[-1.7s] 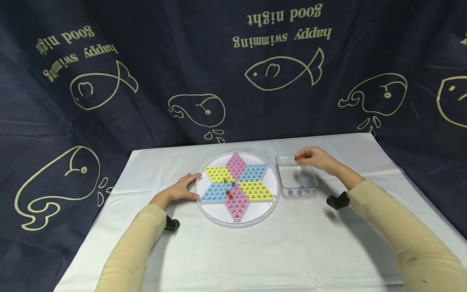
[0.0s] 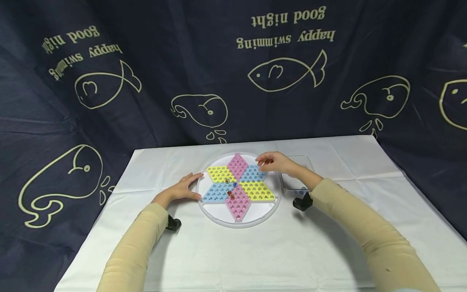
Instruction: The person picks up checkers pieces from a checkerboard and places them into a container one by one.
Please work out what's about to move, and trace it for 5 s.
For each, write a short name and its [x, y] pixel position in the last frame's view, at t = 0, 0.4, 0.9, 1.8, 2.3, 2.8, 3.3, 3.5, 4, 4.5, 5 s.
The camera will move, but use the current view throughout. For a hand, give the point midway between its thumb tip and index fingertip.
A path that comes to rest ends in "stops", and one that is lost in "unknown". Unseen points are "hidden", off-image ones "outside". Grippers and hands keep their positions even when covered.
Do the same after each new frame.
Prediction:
blue glass marble: [235, 185] [235, 185] [235, 185] [234, 185] [235, 184] [237, 180] [242, 175] [246, 172] [259, 165] [278, 162] [290, 163]
right hand: [262, 165] [250, 172] [241, 178] [238, 186] [238, 187] [239, 182] [245, 177] [249, 173] [262, 166] [282, 164] [293, 165]

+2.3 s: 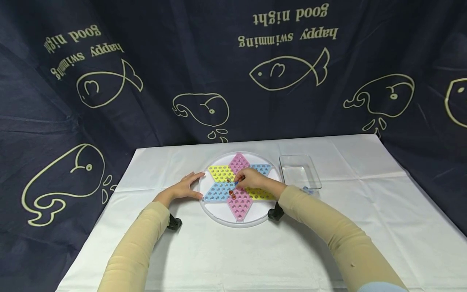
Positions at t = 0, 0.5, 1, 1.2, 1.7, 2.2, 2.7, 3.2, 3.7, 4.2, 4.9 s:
blue glass marble: [236, 183] [238, 180] [243, 174] [248, 171] [261, 165] [280, 162] [292, 163] [297, 164] [287, 185] hidden hidden
right hand: [239, 186] [240, 182] [247, 176] [250, 173] [264, 166] [283, 163] [294, 164] [300, 166] [300, 166] [288, 164] [257, 174]

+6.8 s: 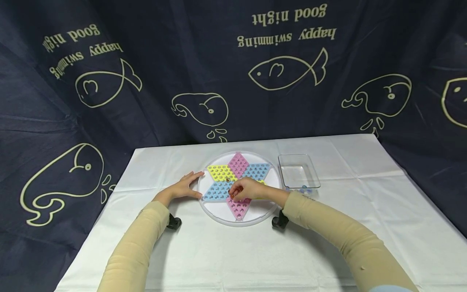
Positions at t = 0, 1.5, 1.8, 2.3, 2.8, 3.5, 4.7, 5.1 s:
red glass marble: [232, 196] [246, 180] [256, 172] [275, 163] [290, 158] [304, 158] [287, 184] [287, 184]
right hand: [236, 199] [250, 182] [260, 175] [278, 165] [294, 160] [306, 160] [286, 159] [271, 162]

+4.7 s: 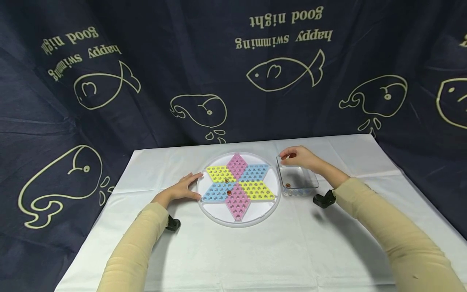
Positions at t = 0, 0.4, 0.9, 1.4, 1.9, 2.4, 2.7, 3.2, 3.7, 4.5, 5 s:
red glass marble: [229, 192] [229, 192] [229, 192] [229, 192] [229, 192] [229, 192] [229, 192] [229, 192] [229, 192] [236, 178] [246, 169]
right hand: [285, 160] [269, 162] [255, 167] [244, 174] [235, 186] [233, 192] [232, 194] [232, 195] [232, 195] [239, 181] [249, 171]

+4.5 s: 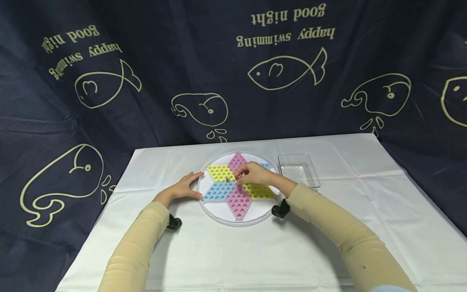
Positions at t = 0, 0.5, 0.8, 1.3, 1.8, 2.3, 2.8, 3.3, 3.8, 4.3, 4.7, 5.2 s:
red glass marble: [237, 178] [247, 168] [257, 163] [275, 158] [290, 156] [300, 158] [287, 183] stops
right hand: [240, 181] [250, 170] [260, 165] [277, 160] [293, 158] [304, 160] [303, 160] [294, 158] [276, 160] [257, 164] [247, 166] [237, 172]

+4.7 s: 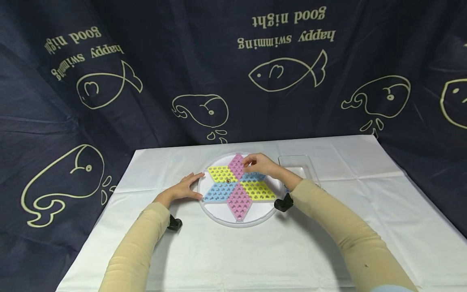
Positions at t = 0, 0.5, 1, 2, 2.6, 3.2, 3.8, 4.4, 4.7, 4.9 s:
brownish glass marble: [228, 181] [228, 181] [228, 181] [228, 180] [229, 179] [234, 174] [237, 172] [259, 164] [271, 161] [277, 161]
right hand: [247, 167] [237, 173] [233, 179] [231, 183] [232, 182] [236, 175] [242, 174] [264, 166] [275, 163] [281, 163]

